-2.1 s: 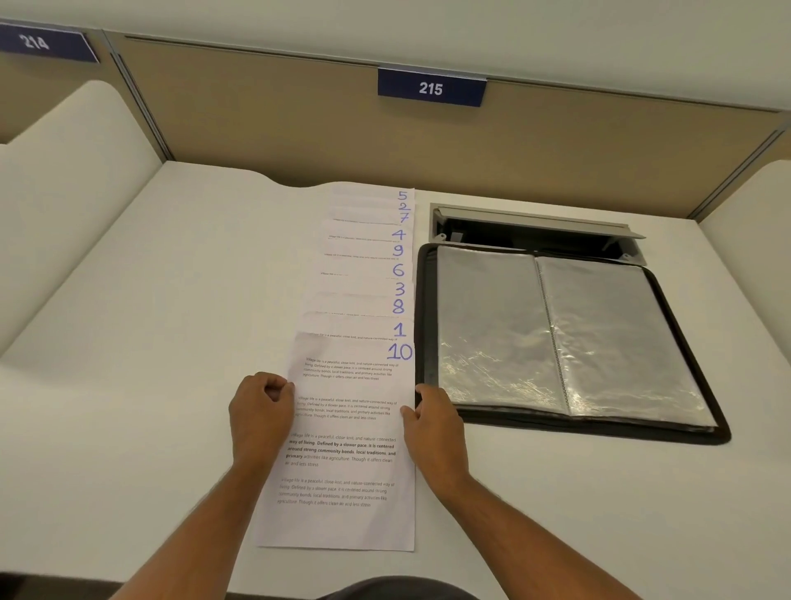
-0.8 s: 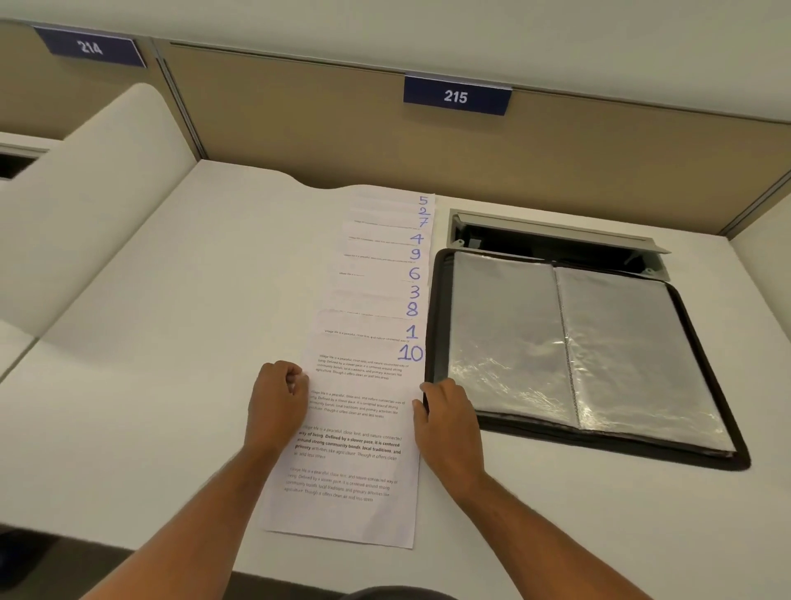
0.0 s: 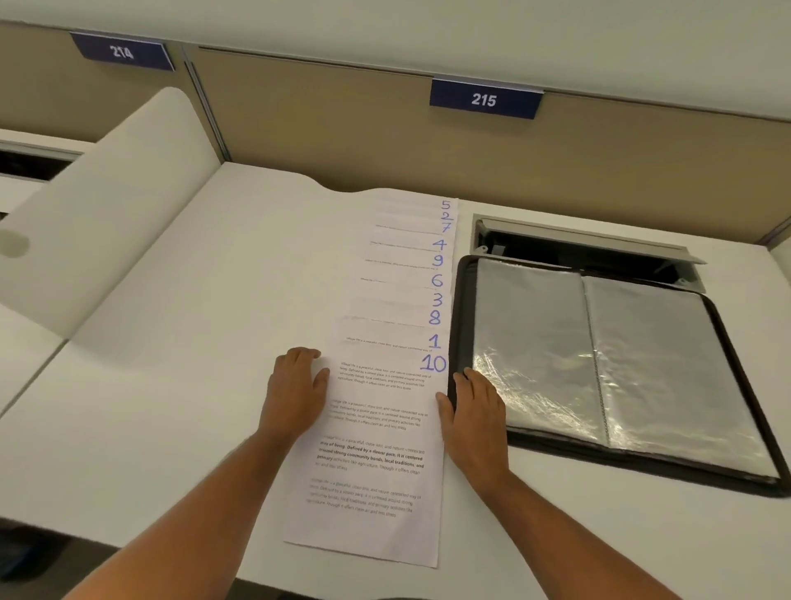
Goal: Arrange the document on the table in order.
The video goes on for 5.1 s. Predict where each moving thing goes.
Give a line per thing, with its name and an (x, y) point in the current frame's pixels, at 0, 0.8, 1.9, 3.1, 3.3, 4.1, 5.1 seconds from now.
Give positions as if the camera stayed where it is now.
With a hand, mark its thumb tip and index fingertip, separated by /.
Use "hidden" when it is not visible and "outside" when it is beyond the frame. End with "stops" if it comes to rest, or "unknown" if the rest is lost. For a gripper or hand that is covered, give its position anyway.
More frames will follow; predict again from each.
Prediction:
paper sheet numbered 1: (389, 335) (389, 335) (389, 332) (392, 314) (394, 312) (394, 283) (320, 258)
left hand: (322, 369)/(317, 354) (335, 327)/(338, 315) (342, 324)/(349, 311) (348, 322)/(345, 328) (347, 320)/(337, 332) (346, 279)/(351, 279) (275, 265)/(276, 251)
right hand: (443, 394)/(458, 377) (432, 352)/(441, 340) (440, 323)/(443, 328) (455, 298)/(457, 304) (453, 301)/(461, 299) (451, 253)/(448, 254) (371, 277)/(366, 277)

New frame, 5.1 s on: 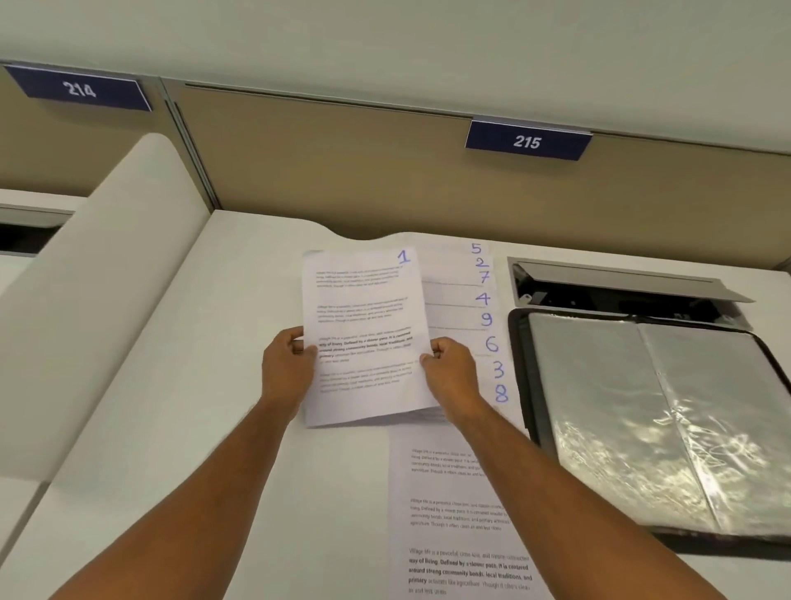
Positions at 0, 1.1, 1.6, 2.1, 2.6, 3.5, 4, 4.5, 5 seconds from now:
paper sheet numbered 1: (366, 336) (339, 296) (348, 284) (345, 278) stops
paper sheet numbered 2: (452, 260) (452, 260) (452, 260) (452, 260) (452, 260) (454, 251) (465, 229) (478, 180) (444, 137)
left hand: (311, 348)/(310, 331) (320, 307)/(311, 288) (328, 294)/(320, 276) (356, 278)/(353, 264) (410, 253)/(413, 238) (415, 247)/(415, 240) (423, 218)/(415, 215) (434, 186)/(442, 176) (392, 126)/(391, 121)
right hand: (428, 356)/(423, 355) (353, 334)/(366, 314) (360, 320)/(373, 293) (414, 291)/(421, 278) (491, 262)/(490, 252) (501, 243)/(493, 247) (527, 213)/(523, 219) (566, 155)/(573, 139) (519, 172)/(516, 162)

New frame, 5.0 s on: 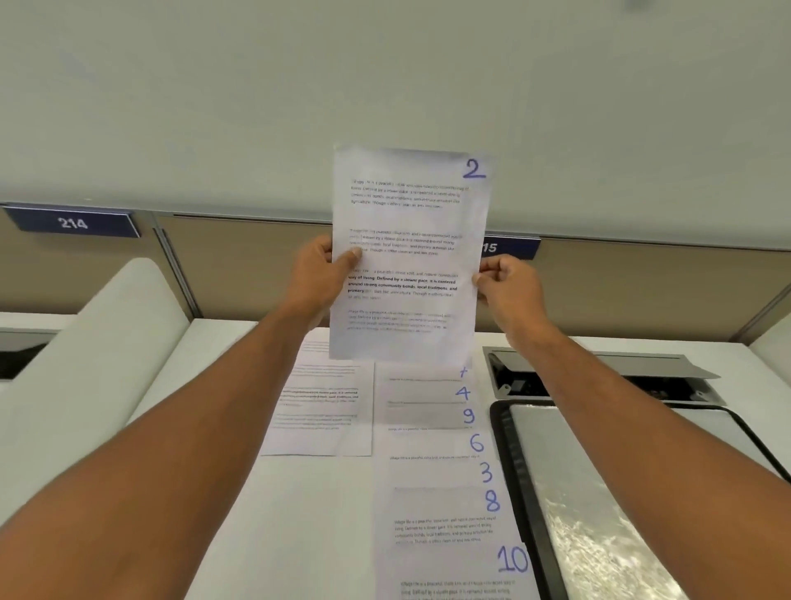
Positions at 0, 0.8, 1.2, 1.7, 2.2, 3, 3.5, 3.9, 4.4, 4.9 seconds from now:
paper sheet numbered 2: (407, 259) (330, 406) (320, 414) (317, 411) (315, 421) (312, 432) stops
paper sheet numbered 3: (435, 473) (435, 473) (435, 473) (435, 473) (435, 473) (435, 473) (435, 473) (435, 473) (446, 472) (464, 451)
left hand: (360, 251)/(359, 245) (275, 395)/(279, 405) (270, 403)/(270, 407) (266, 401)/(266, 405) (263, 409)/(263, 411) (261, 417)/(256, 412) (366, 442)/(368, 434) (407, 474)/(404, 450) (402, 470)/(408, 461) (419, 438)/(421, 436)
right hand: (478, 281)/(474, 274) (399, 407)/(387, 406) (386, 420)/(380, 417) (380, 411)/(374, 413) (377, 420)/(374, 418) (384, 428)/(388, 421) (489, 436)/(485, 441) (484, 466)/(484, 455) (480, 471)/(485, 453) (506, 449)/(506, 446)

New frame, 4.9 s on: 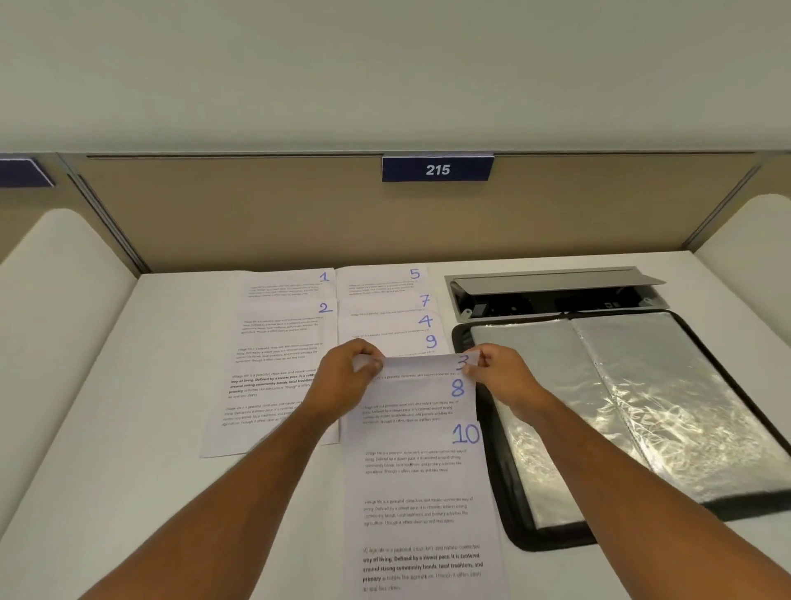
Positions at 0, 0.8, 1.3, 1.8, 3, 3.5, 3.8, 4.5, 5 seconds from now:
paper sheet numbered 3: (418, 367) (411, 323) (355, 293) (294, 381) (272, 417) (278, 400) stops
paper sheet numbered 4: (388, 324) (388, 324) (388, 324) (388, 324) (388, 324) (388, 324) (388, 324) (388, 324) (398, 300)
left hand: (379, 362)/(380, 361) (360, 337)/(364, 327) (287, 300)/(290, 293) (224, 383)/(230, 397) (210, 412)/(201, 405) (292, 358)/(290, 346) (343, 334)/(338, 322) (357, 331)/(356, 310) (357, 304)/(348, 278)
right hand: (464, 364)/(464, 362) (499, 275)/(497, 268) (437, 313)/(436, 307) (368, 386)/(366, 381) (342, 412)/(347, 411) (409, 353)/(408, 347) (431, 326)/(430, 313) (432, 316)/(429, 312) (454, 281)/(453, 288)

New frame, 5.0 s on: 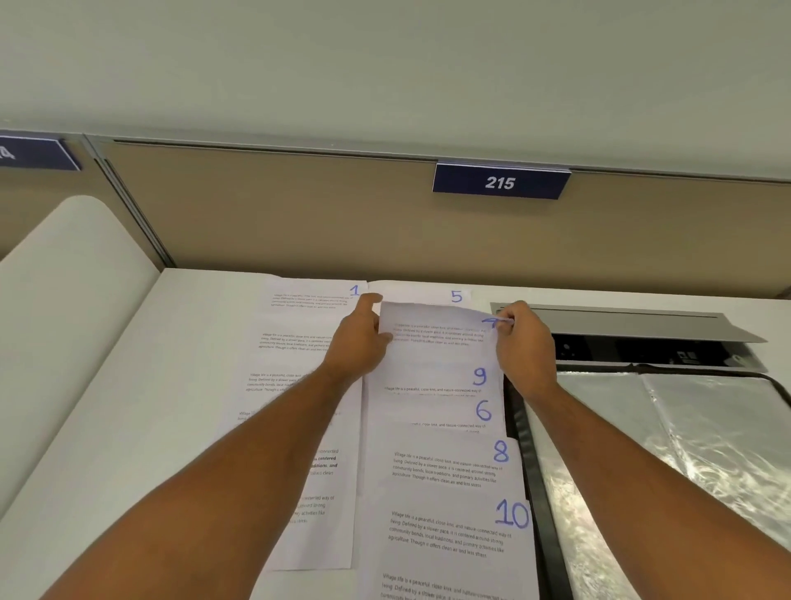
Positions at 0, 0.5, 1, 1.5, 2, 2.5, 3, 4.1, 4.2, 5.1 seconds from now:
paper sheet numbered 4: (438, 334) (455, 319) (429, 242) (340, 353) (291, 485) (291, 495) (293, 495) (292, 510) stops
left hand: (389, 331)/(382, 300) (392, 314)/(398, 316) (354, 263)/(362, 258) (236, 353)/(248, 345) (196, 486)/(204, 486) (193, 503)/(194, 505) (197, 506)/(192, 503) (367, 359)/(358, 347) (377, 337)/(369, 323) (394, 308)/(392, 280)
right hand: (506, 317)/(504, 326) (553, 260)/(555, 254) (509, 287)/(529, 254) (408, 380)/(409, 372) (352, 503)/(356, 488) (345, 507)/(352, 495) (345, 506)/(357, 491) (444, 352)/(460, 337) (451, 330)/(470, 311) (465, 299)/(467, 288)

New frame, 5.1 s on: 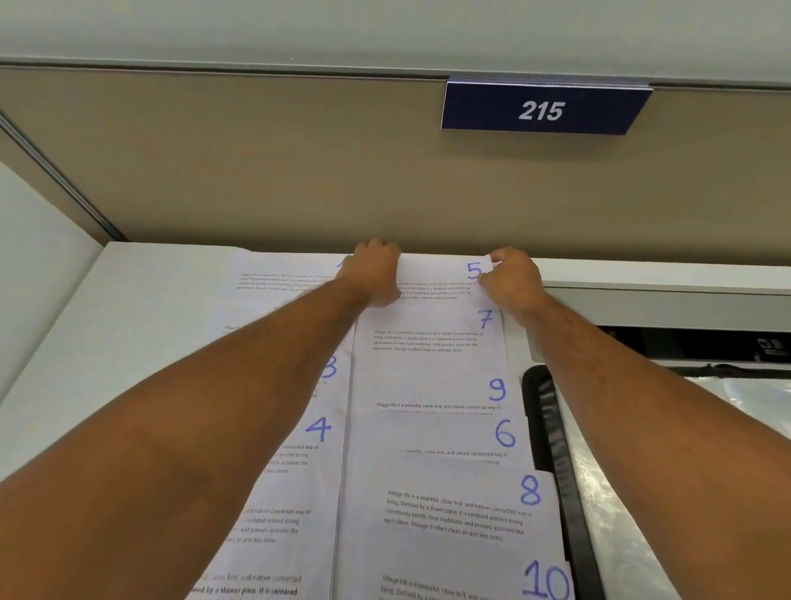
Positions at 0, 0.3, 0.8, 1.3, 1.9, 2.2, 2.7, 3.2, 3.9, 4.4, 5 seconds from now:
paper sheet numbered 5: (435, 280) (437, 273) (447, 245) (456, 179) (328, 346) (244, 540) outside outside outside stops
left hand: (392, 290)/(390, 253) (392, 276)/(383, 236) (391, 264)/(387, 239) (379, 202)/(388, 186) (160, 345)/(196, 365) (93, 514)/(133, 533) outside outside (224, 569)/(223, 542) (355, 438)/(366, 397) (385, 431)/(387, 393)
right hand: (485, 276)/(487, 261) (493, 260)/(489, 262) (543, 201)/(538, 203) (603, 162)/(604, 145) (476, 391)/(465, 386) (389, 538)/(395, 550) outside outside (450, 568)/(463, 556) (523, 455)/(526, 425) (518, 436)/(515, 407)

